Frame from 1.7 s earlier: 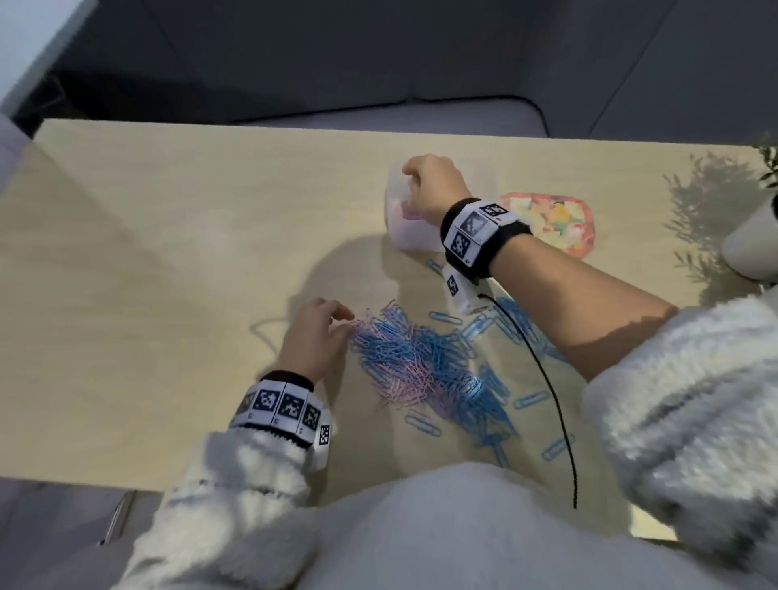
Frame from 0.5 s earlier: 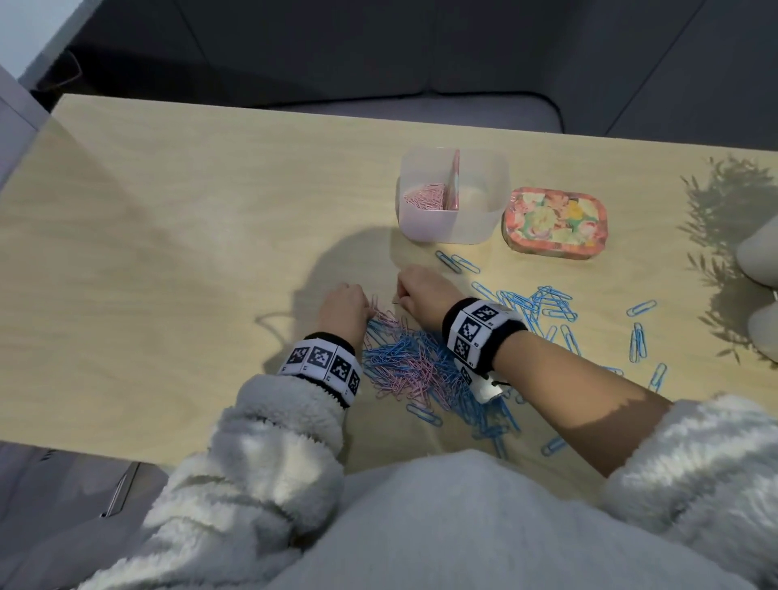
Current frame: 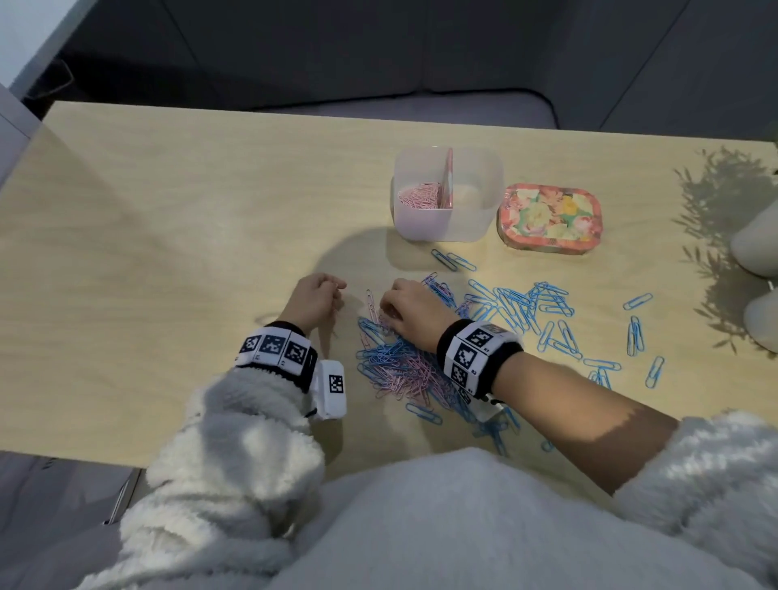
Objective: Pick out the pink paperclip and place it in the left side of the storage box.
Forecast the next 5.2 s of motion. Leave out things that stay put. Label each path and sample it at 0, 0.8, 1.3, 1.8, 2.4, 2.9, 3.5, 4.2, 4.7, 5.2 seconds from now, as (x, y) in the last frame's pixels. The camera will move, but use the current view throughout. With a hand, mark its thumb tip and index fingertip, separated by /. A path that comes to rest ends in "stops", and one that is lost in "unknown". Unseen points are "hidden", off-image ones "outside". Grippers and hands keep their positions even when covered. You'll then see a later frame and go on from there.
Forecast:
left hand: (328, 284)/(345, 288) (379, 286)/(373, 292) (425, 166)/(425, 172) (440, 203)/(447, 205) (432, 275)/(425, 275) (462, 260)/(461, 270) (490, 289)/(487, 286) (440, 273)/(455, 271) (462, 282)/(448, 279) (427, 282)/(437, 276)
right hand: (386, 311)/(388, 310) (435, 180)/(424, 177) (490, 212)/(467, 212) (445, 299)/(455, 296) (506, 304)/(490, 293) (483, 272)/(486, 273) (509, 274)/(508, 280) (488, 298)/(487, 301) (518, 305)/(514, 304) (460, 335)/(443, 321)

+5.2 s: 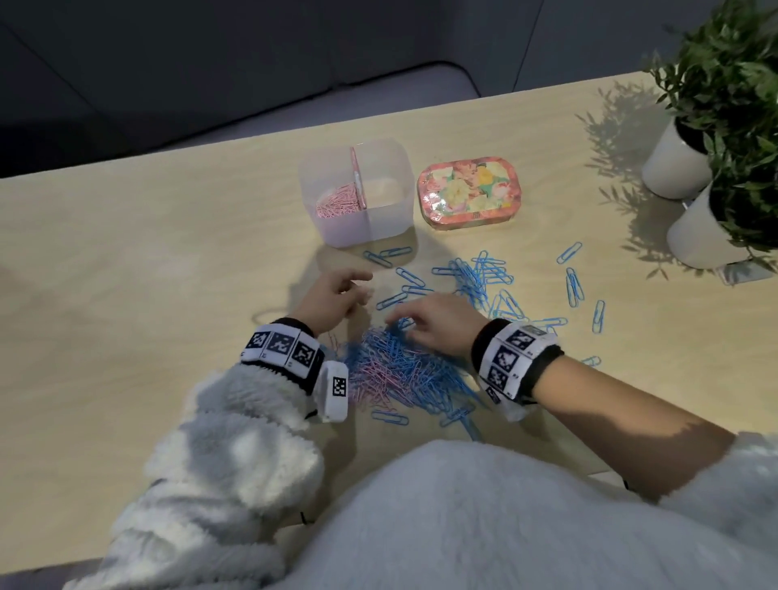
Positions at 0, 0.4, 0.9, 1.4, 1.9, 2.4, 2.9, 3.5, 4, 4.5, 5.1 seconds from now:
few pink paperclips: hidden hidden hidden hidden hidden (472, 318) (457, 274) (439, 221) hidden hidden hidden
left hand: (363, 287)/(373, 278) (371, 316)/(370, 324) (402, 298)/(394, 296) (400, 318)/(398, 316) (379, 350)/(376, 341) (382, 321)/(366, 325) (368, 327)/(366, 336) (339, 183)/(338, 184) (301, 276)/(318, 271) (353, 388)/(347, 368) (330, 393)/(332, 378)
right hand: (408, 331)/(389, 321) (449, 296)/(445, 293) (467, 308)/(470, 312) (476, 335)/(476, 333) (420, 338)/(425, 338) (464, 305)/(454, 302) (438, 326)/(437, 324) (448, 230)/(429, 233) (346, 179)/(327, 162) (400, 386)/(391, 366) (450, 386)/(442, 372)

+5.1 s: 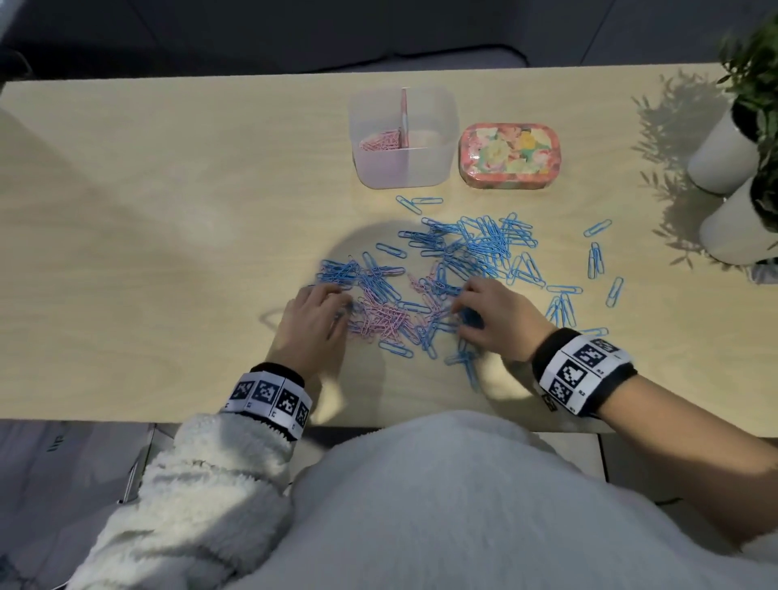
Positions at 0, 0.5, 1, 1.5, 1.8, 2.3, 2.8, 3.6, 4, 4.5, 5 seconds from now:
blue paperclip: (396, 349) (396, 349) (396, 349) (396, 349) (396, 349) (396, 349) (396, 349) (396, 349) (410, 360) (417, 355) (417, 355)
bunch of pink paperclips: (384, 319) (384, 319) (387, 320) (393, 322) (393, 324) (393, 324) (393, 324) (393, 324) (393, 324) (389, 315) (396, 306)
left hand: (344, 317)/(348, 305) (348, 332)/(347, 331) (366, 346)/(370, 313) (378, 318)/(380, 314) (374, 336)/(377, 323) (367, 303)/(382, 294) (375, 116)/(387, 117) (368, 334)/(365, 332) (371, 337)/(374, 311) (382, 331)/(385, 323) (381, 316)/(385, 310)
right hand: (458, 329)/(452, 316) (401, 324)/(402, 321) (405, 325)/(408, 312) (407, 307)/(407, 307) (426, 238)/(424, 237) (391, 118)/(388, 135) (453, 203)/(439, 213) (403, 320)/(399, 321) (422, 350)/(420, 353) (398, 323)/(396, 317) (412, 305)/(406, 304)

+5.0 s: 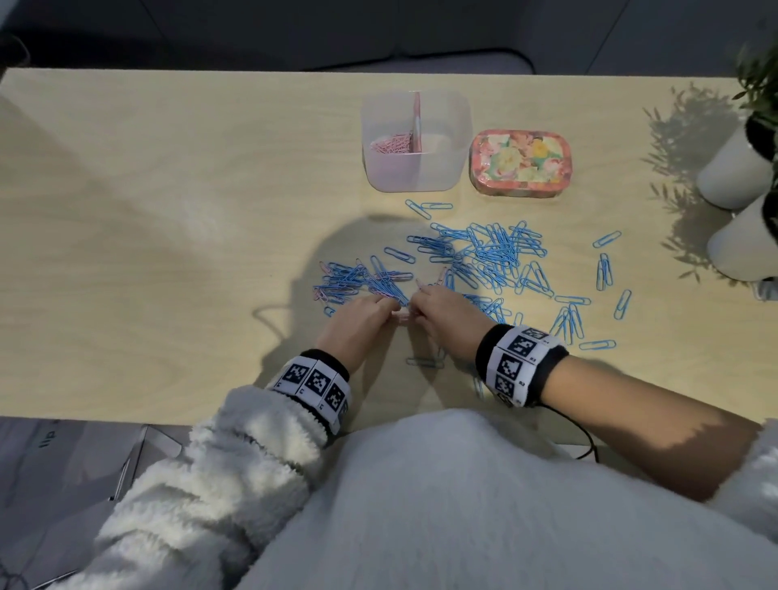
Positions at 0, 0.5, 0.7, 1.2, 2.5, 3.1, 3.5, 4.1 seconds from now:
bunch of pink paperclips: (404, 313) (402, 128) (396, 144) stops
left hand: (389, 321)/(393, 316) (383, 308)/(389, 302) (379, 248)/(385, 244) (382, 127)/(392, 138) (422, 296)/(428, 291) (421, 266)/(425, 266) (452, 295)/(444, 292) (454, 282)/(452, 283)
right hand: (420, 312)/(413, 310) (408, 139)/(415, 138) (397, 125)/(398, 129) (468, 189)/(463, 199) (470, 272)/(472, 271) (521, 245)/(519, 249) (514, 270)/(517, 284) (510, 281)/(515, 287)

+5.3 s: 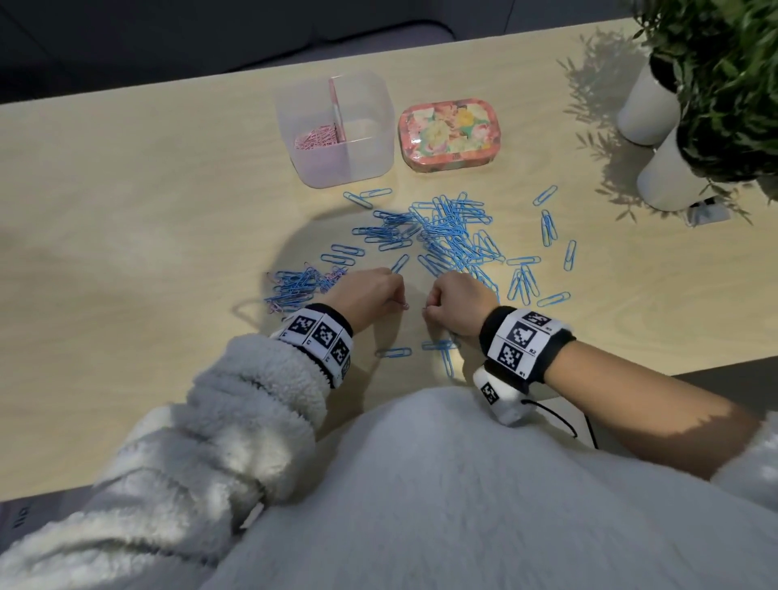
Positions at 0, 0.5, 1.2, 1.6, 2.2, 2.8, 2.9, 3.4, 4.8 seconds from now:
pink paperclip: hidden hidden hidden hidden hidden (344, 324) (344, 324) (342, 325) (366, 274)
left hand: (407, 301)/(400, 295) (393, 286)/(394, 287) (317, 127)/(315, 126) (328, 149)/(336, 148) (381, 332)/(379, 329) (296, 322)/(299, 331) (285, 320)/(286, 342) (319, 326)/(317, 320) (338, 314)/(333, 311)
right hand: (429, 309)/(434, 318) (349, 118)/(346, 118) (427, 204)/(414, 206) (478, 307)/(467, 303) (437, 363)/(440, 361) (371, 351)/(365, 328) (367, 347)/(361, 317) (347, 322)/(344, 319) (374, 263)/(374, 259)

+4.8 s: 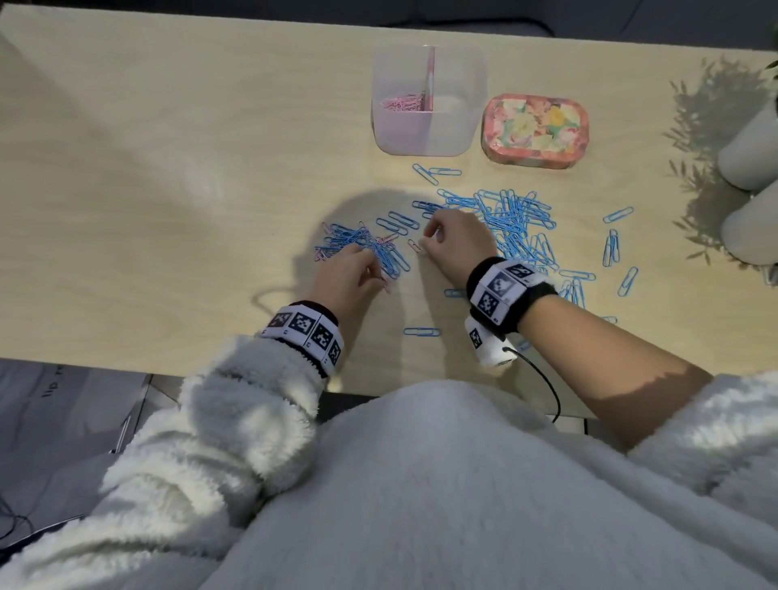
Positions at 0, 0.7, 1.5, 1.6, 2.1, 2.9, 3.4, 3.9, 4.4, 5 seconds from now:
pink paperclip: hidden (374, 278) (384, 279) (390, 282) hidden hidden hidden hidden hidden hidden
left hand: (380, 278)/(376, 273) (332, 264)/(336, 260) (326, 283)/(320, 286) (323, 271)/(326, 268) (341, 267)/(338, 266) (404, 218)/(400, 226) (414, 245)/(409, 236) (399, 213)/(393, 212) (414, 81)/(412, 72) (308, 259)/(310, 253)
right hand: (427, 238)/(428, 235) (388, 239)/(396, 248) (387, 280)/(394, 282) (393, 284)/(399, 287) (427, 210)/(435, 219) (434, 220)/(442, 236) (469, 224)/(467, 227) (436, 229)/(438, 239) (484, 174)/(479, 174) (408, 63)/(386, 62)

